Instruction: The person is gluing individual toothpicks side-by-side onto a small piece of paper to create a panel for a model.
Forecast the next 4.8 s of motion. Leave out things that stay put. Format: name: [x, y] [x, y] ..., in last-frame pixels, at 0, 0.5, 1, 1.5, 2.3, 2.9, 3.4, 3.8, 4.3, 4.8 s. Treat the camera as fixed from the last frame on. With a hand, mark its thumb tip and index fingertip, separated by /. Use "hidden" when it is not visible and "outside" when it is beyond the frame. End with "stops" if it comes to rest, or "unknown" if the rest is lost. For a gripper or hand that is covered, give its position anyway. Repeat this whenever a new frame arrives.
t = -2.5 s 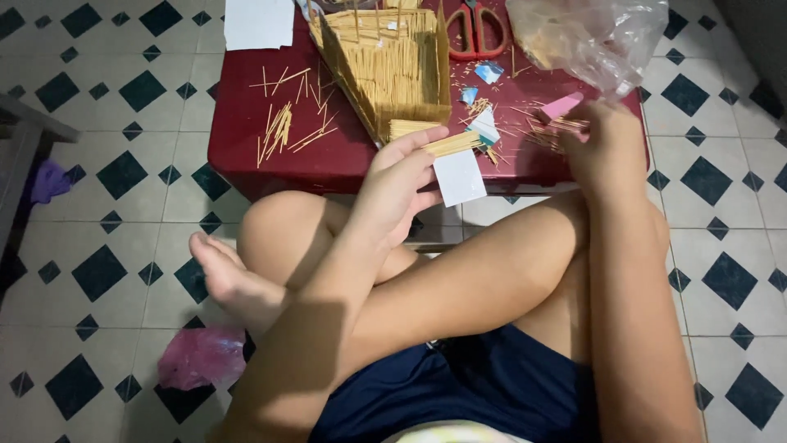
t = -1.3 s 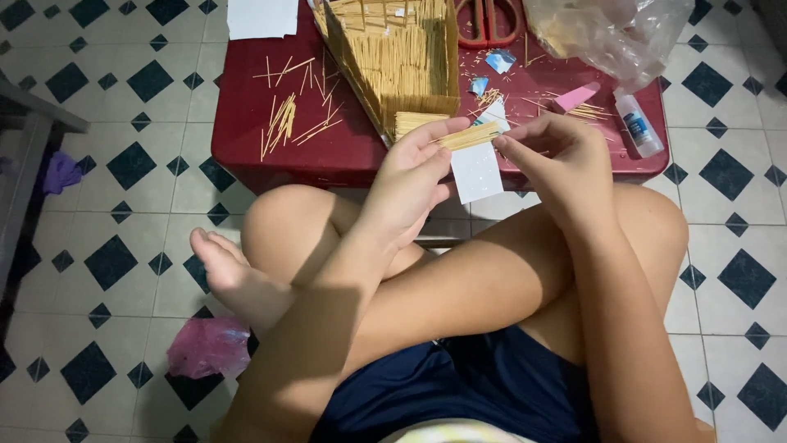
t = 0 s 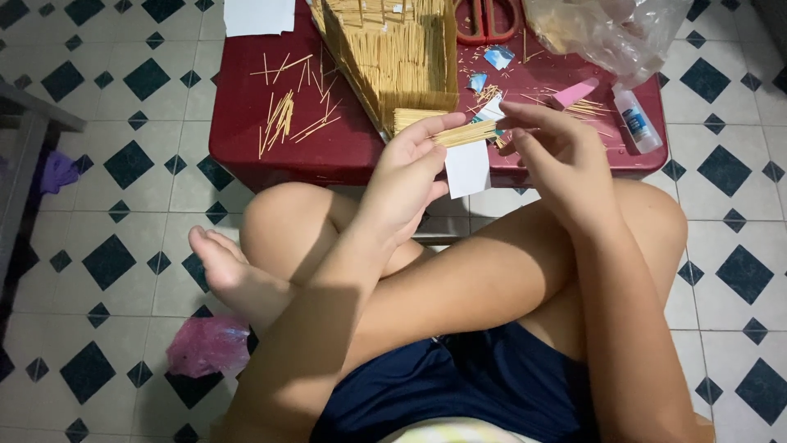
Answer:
right hand: [521, 142]/[504, 109] [490, 147]/[486, 87] [504, 144]/[499, 87] [496, 151]/[496, 94] [475, 169]/[485, 99] [501, 141]/[499, 111] [500, 149]/[504, 122] [498, 147]/[505, 122] [498, 144]/[510, 119] [499, 159]/[503, 123]

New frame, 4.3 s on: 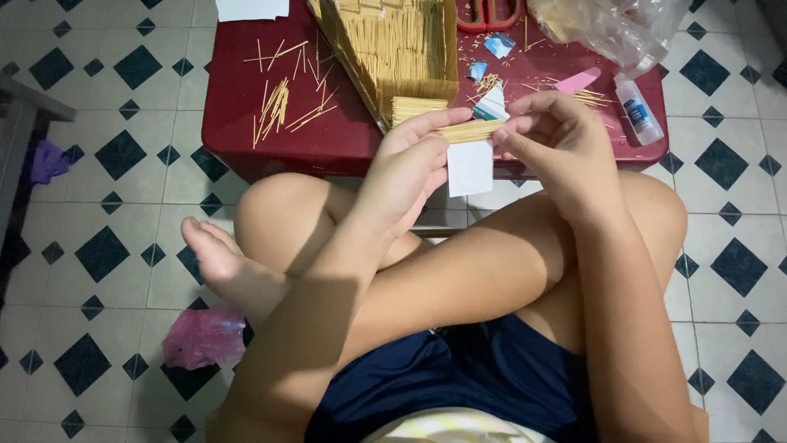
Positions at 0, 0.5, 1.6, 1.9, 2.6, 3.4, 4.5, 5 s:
left hand: [449, 141]/[474, 98] [450, 141]/[474, 99] [449, 149]/[474, 115] [455, 152]/[479, 115] [459, 148]/[480, 105] [455, 148]/[474, 106] [452, 149]/[473, 108] [442, 126]/[470, 112]
right hand: [500, 135]/[512, 109] [501, 150]/[505, 112] [498, 143]/[501, 119] [495, 146]/[497, 129] [495, 144]/[497, 127] [496, 145]/[496, 129] [494, 146]/[492, 129] [510, 123]/[499, 128]

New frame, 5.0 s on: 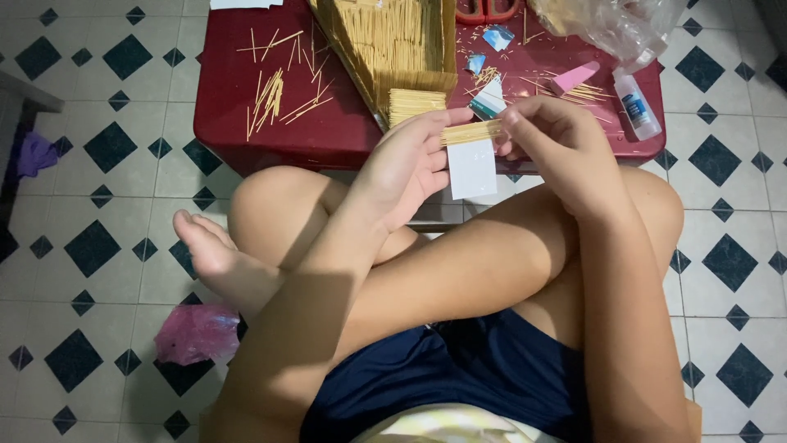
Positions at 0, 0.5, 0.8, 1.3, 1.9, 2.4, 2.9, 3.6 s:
left hand: [442, 119]/[470, 105] [436, 122]/[471, 118] [436, 120]/[467, 117] [432, 118]/[464, 114] [438, 114]/[463, 107] [428, 120]/[456, 115] [435, 124]/[458, 117] [446, 128]/[464, 124]
right hand: [511, 117]/[500, 122] [579, 82]/[506, 67] [560, 90]/[492, 77] [533, 99]/[475, 98] [544, 95]/[485, 88] [559, 92]/[512, 83] [574, 113]/[586, 106] [590, 104]/[597, 95]

